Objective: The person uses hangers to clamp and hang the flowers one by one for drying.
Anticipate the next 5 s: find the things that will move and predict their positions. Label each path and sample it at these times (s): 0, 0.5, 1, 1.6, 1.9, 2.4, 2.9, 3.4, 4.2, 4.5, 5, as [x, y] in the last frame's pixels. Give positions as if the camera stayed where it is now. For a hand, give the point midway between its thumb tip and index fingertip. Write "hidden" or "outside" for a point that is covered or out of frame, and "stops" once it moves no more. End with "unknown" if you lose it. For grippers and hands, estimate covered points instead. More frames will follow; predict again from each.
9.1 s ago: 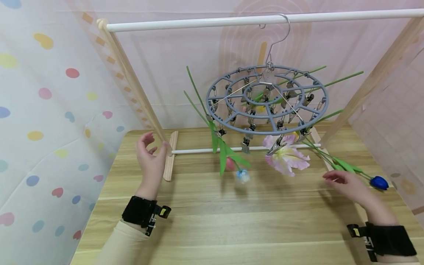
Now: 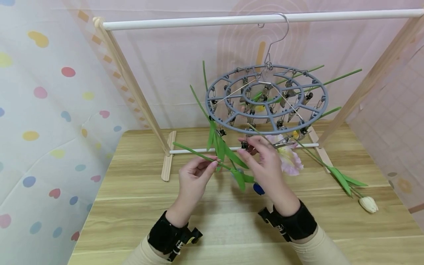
dark blue tulip: [232, 170] [234, 168] [237, 162] [237, 161] [237, 162] [237, 161] [238, 161] [238, 162] [236, 160] [235, 159] [233, 158]
left hand: [207, 161] [208, 158] [213, 152] [213, 150] [213, 150] [213, 149] [213, 150] [214, 150] [212, 148] [209, 148] [204, 149]
right hand: [228, 145] [239, 149] [238, 151] [239, 151] [238, 150] [237, 150] [237, 150] [236, 148] [236, 146] [238, 148] [244, 157]

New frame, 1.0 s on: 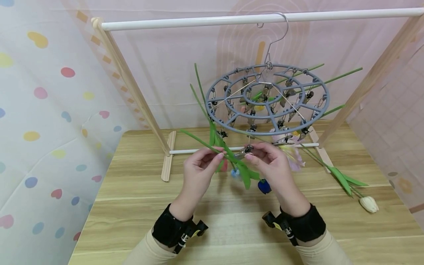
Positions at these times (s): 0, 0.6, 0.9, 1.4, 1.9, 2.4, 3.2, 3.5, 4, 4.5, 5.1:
dark blue tulip: [237, 163] [237, 161] [237, 162] [236, 161] [237, 162] [238, 162] [236, 160] [235, 160] [233, 158] [234, 148] [234, 148]
left hand: [213, 153] [213, 151] [213, 150] [213, 150] [213, 150] [213, 150] [211, 148] [208, 148] [203, 150] [185, 147] [160, 137]
right hand: [238, 151] [238, 151] [238, 150] [237, 150] [237, 150] [235, 149] [236, 147] [238, 148] [244, 157] [260, 182] [312, 177]

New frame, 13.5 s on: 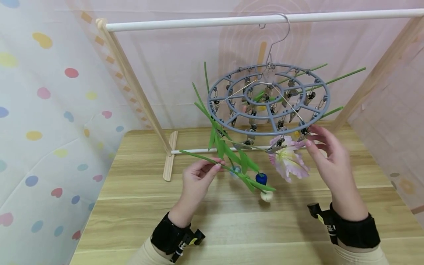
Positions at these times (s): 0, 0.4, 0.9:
white tulip: [244, 178] [246, 181] [255, 184]
left hand: [210, 164] [213, 166] [221, 170]

